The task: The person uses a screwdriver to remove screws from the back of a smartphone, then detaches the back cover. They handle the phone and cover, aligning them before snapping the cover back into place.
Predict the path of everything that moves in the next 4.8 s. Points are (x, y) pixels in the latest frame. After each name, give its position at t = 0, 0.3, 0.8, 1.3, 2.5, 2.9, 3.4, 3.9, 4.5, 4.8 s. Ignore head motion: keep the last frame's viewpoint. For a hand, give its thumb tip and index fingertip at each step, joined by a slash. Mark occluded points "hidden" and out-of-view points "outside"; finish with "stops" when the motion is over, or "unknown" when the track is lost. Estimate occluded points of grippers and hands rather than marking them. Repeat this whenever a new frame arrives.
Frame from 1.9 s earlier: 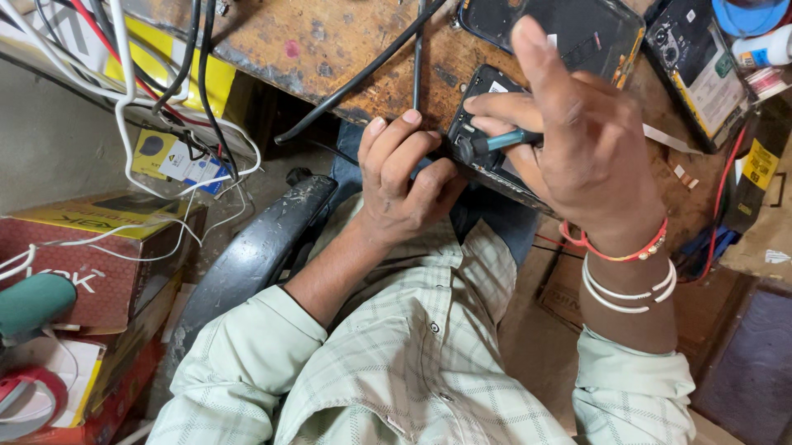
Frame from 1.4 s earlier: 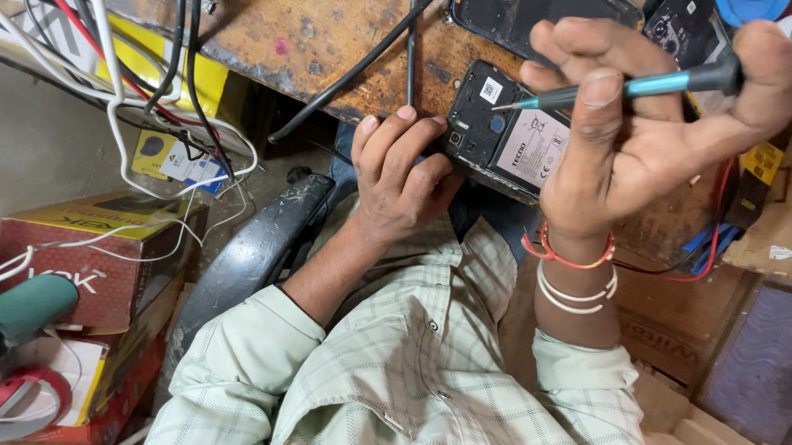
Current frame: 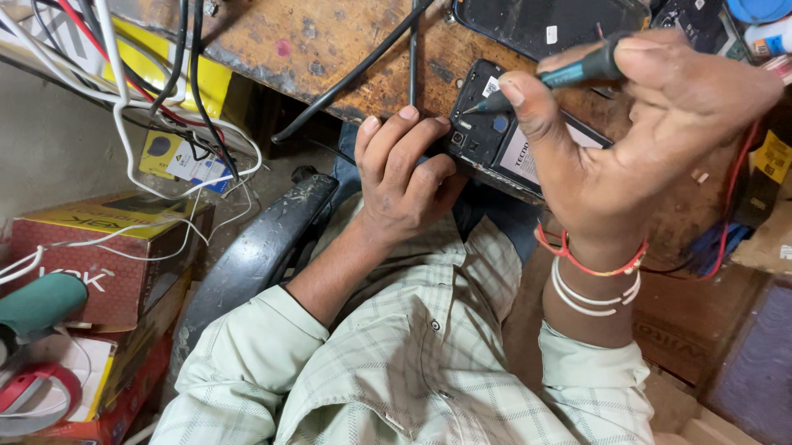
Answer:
teal and black screwdriver: (554, 78) (533, 73) (540, 80) (525, 73) (673, 13) (647, 26) (610, 43) (609, 37) (478, 122) (476, 124)
left hand: (456, 155)/(443, 162) (455, 154)/(443, 162) (458, 156)/(441, 163) (459, 156)/(440, 163) (461, 154)/(449, 156) (451, 151)/(449, 158) (463, 155)/(449, 159) (456, 154)/(451, 154) (456, 154)/(451, 144) (456, 155)/(450, 144)
right hand: (524, 88)/(648, 64) (509, 103)/(624, 51) (490, 107)/(608, 48) (503, 103)/(631, 48) (598, 35)/(636, 2) (592, 47)/(628, 18) (580, 53)/outside (579, 65)/outside (483, 123)/(487, 19) (492, 118)/(485, 22)

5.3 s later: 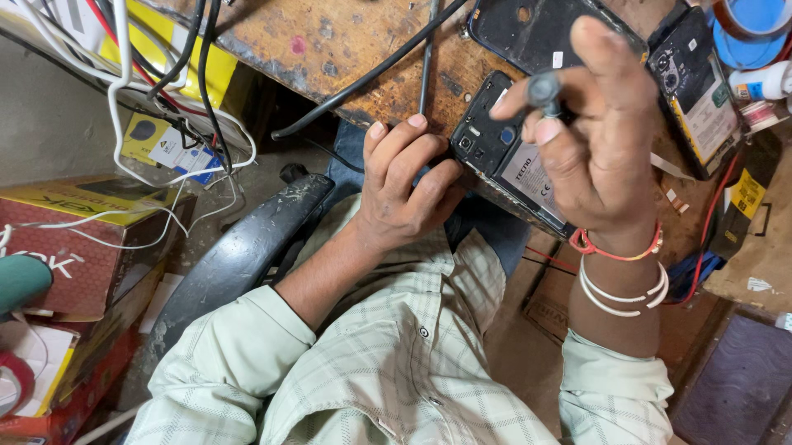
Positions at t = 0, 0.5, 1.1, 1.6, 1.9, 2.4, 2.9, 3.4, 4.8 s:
teal and black screwdriver: (548, 99) (576, 115) (557, 125) (534, 124) (543, 123) (538, 110) (545, 119) (556, 133) (649, 109)
left hand: (458, 174)/(455, 164) (462, 174)/(456, 165) (458, 170)/(455, 165) (457, 172)/(455, 165) (457, 171)/(455, 164) (458, 169)/(455, 164) (467, 172)/(453, 164) (470, 172)/(454, 167) (451, 169)/(448, 181)
right hand: (527, 127)/(592, 37) (543, 134)/(634, 81) (528, 138)/(626, 105) (518, 139)/(620, 97) (518, 142)/(630, 109) (517, 143)/(644, 107) (505, 140)/(629, 111) (505, 159)/(626, 116) (626, 115)/(711, 35)

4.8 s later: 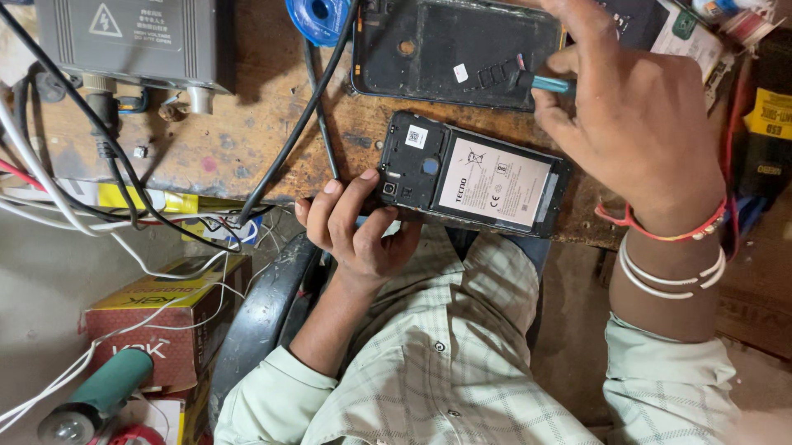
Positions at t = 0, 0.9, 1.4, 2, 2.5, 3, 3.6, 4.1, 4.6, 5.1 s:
teal and black screwdriver: (549, 84) (481, 125) (467, 125) (470, 150) (522, 90) (530, 111) (511, 120) (477, 117) (479, 108) (484, 104)
right hand: (541, 90)/outside (461, 135)/(481, 69) (455, 127)/(456, 73) (455, 144)/(459, 99) (483, 127)/(525, 50) (499, 136)/(488, 105) (505, 136)/(559, 95) (449, 139)/(523, 89) (458, 143)/(517, 85) (475, 142)/(546, 95)

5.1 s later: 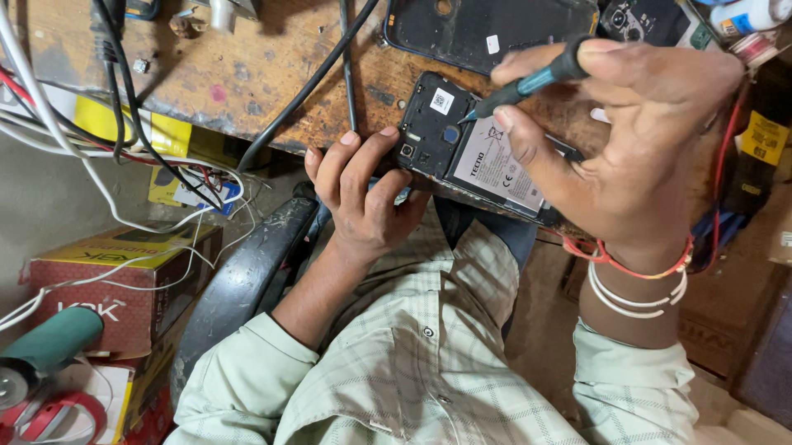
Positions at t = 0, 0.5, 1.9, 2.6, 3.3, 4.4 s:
teal and black screwdriver: (527, 84) (540, 93) hidden (637, 187) stops
small white SIM card: (493, 44) (493, 44) (493, 44) (493, 44) (501, 37) (509, 38)
right hand: (513, 122)/(615, 73) (507, 120)/(622, 84) (573, 85)/(567, 64) (547, 61)/(554, 42) (517, 52)/(529, 39) (511, 56)/(525, 27)

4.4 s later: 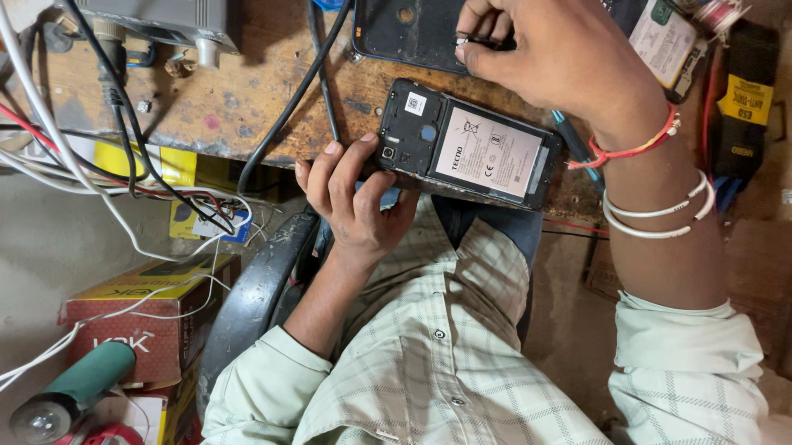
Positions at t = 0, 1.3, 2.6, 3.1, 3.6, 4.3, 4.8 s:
black and blue phone back cover: (436, 31) (436, 31) (442, 33) (461, 39) (480, 44) (446, 233) (440, 234)
black SIM tray: (485, 42) (520, 106) stops
small white SIM card: (462, 42) (507, 102) stops
left hand: (402, 169)/(387, 179) (403, 170)/(386, 178) (404, 172)/(388, 179) (407, 191)/(389, 173) (423, 204)/(367, 175) (392, 284)/(369, 120) (384, 290)/(363, 126)
right hand: (464, 58)/(473, 30) (475, 69)/(480, 57) outside unknown

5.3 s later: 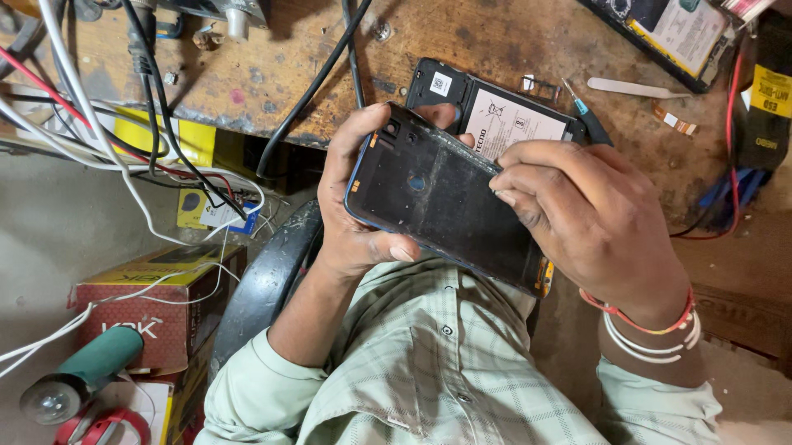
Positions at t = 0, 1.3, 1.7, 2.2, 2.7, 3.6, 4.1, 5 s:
Tecno phone body with exposed battery: (497, 117) (497, 117) (497, 117) (497, 117) (497, 117) (497, 117) (497, 117) (509, 85)
black and blue phone back cover: (450, 200) (437, 197) (436, 198) (444, 201) (447, 203) (431, 188) (415, 175) (352, 146)
left hand: (413, 254)/(384, 104) (435, 268)/(379, 136) (441, 268)/(384, 139) (448, 275)/(401, 150) (447, 278)/(409, 153) (443, 295)/(412, 105) (413, 242)/(413, 110) (343, 185)/(348, 80)
right hand: (498, 197)/(506, 179) (487, 154)/(531, 92) (481, 155)/(527, 91) (484, 165)/(547, 46) (488, 161)/(548, 46) (477, 169)/(536, 63) (470, 159)/(517, 86) (484, 138)/(547, 28)

